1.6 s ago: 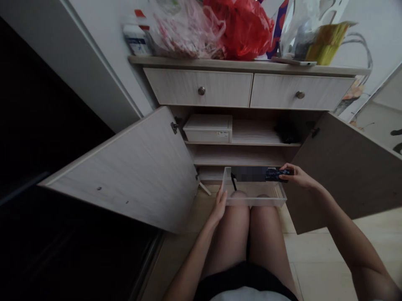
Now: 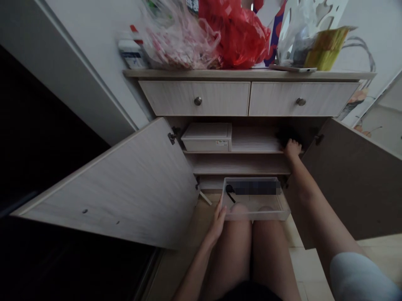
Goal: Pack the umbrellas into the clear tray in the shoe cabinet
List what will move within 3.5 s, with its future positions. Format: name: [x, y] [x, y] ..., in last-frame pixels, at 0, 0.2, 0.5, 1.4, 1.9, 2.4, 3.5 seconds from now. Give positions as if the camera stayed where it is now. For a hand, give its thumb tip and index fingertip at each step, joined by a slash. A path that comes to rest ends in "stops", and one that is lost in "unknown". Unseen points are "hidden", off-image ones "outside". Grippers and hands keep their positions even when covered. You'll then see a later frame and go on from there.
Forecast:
black plaid folding umbrella: [285, 139] [283, 139] [282, 142] [254, 202] [252, 199] stops
dark blue folding umbrella: hidden hidden [296, 138] [296, 138] [296, 138] [296, 138] [273, 156]
right hand: [282, 147]/[288, 143] [280, 149]/[285, 142] [286, 143]/[289, 145] [276, 200]/[274, 194] [277, 200]/[271, 198] [286, 159]/[286, 154] [290, 164]/[289, 162]

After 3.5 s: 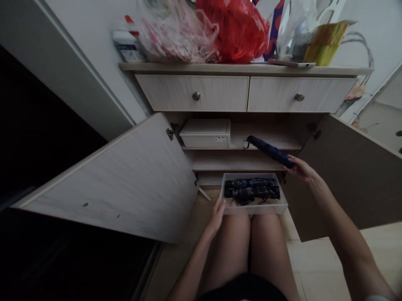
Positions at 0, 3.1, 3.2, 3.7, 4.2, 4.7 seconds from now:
clear plastic tray: [253, 195] [258, 193] [264, 192] [278, 174] [275, 175] [277, 171]
white drawer box shell: [206, 134] [218, 137] [215, 140] [216, 160] [217, 162] [234, 167]
dark blue folding umbrella: [271, 151] hidden hidden hidden [278, 180] [278, 180]
left hand: [225, 199]/[224, 188] [194, 139]/[196, 142] [189, 142]/[193, 144] [185, 161]/[192, 162] [186, 164]/[192, 164] [202, 168]/[208, 168]
right hand: [287, 159]/[287, 158] [284, 186]/[279, 185] [291, 186]/[285, 185] [306, 172]/[301, 169] [302, 170]/[297, 168] [285, 163]/[280, 161]

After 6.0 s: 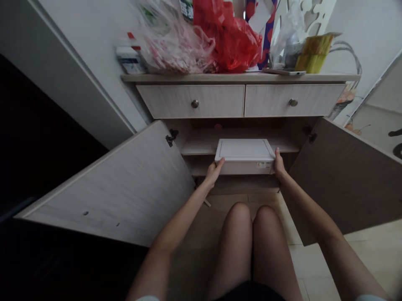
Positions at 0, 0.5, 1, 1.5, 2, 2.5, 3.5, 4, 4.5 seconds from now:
white drawer box shell: [246, 156] [246, 142] [243, 141] [243, 139] [242, 133] stops
left cabinet door: [127, 189] [127, 189] [127, 189] [127, 189] [127, 189] [127, 189] [127, 189] [128, 191] [188, 178]
left hand: [222, 157]/[223, 159] [224, 144]/[226, 147] [225, 146]/[224, 148] [236, 156]/[233, 144] [237, 146]/[232, 135] [236, 139]/[233, 129] [192, 189]/[191, 180] [131, 220]/[130, 213] [186, 204]/[183, 202]

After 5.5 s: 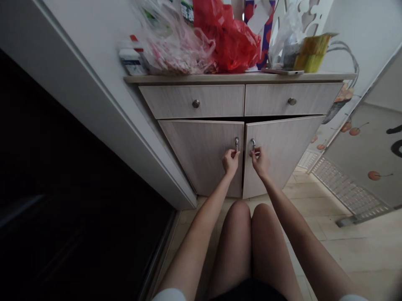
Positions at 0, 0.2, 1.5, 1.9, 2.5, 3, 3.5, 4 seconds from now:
left cabinet door: [207, 156] [208, 156] [206, 154] [206, 157] [206, 157] [206, 157] [206, 156] [201, 167]
right cabinet door: [280, 154] [279, 154] [278, 152] [280, 155] [280, 155] [280, 155] [278, 153] [291, 162]
left hand: [238, 152]/[237, 153] [238, 150]/[237, 151] [238, 147]/[238, 145] [234, 166]/[233, 163] [228, 168]/[225, 157] [236, 162]/[233, 151] [241, 146]/[241, 144] [220, 177]/[219, 178]
right hand: [252, 150]/[253, 152] [250, 147]/[251, 149] [248, 141]/[248, 143] [256, 164]/[256, 157] [261, 168]/[262, 151] [256, 159]/[254, 149] [244, 144]/[246, 144] [277, 174]/[277, 178]

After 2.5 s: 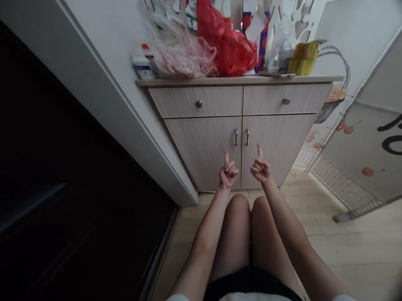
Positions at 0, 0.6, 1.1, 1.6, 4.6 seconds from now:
white drawer box shell: [241, 129] [241, 129] [241, 129] [241, 129] [223, 133]
left cabinet door: [208, 153] [208, 153] [208, 152] [203, 161] [135, 181]
right cabinet door: [275, 150] [275, 150] [274, 150] [285, 157] [323, 168]
left hand: [228, 162]/[225, 152] [235, 157]/[232, 147] [240, 144]/[240, 142] [220, 170]/[220, 171] [210, 141]/[209, 134]
right hand: [257, 162]/[258, 146] [253, 154]/[252, 145] [243, 141]/[244, 142] [271, 167]/[272, 171] [244, 133]/[242, 133]

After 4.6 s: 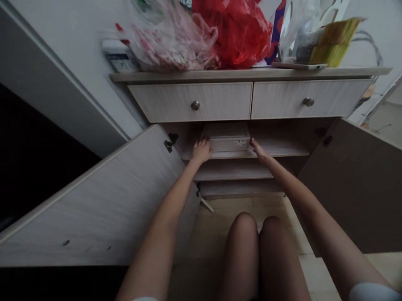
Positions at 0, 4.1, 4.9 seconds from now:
white drawer box shell: [226, 139] [210, 141] [211, 141]
right hand: [252, 138]/[248, 138] [257, 146]/[256, 137] [285, 136]/[303, 127]

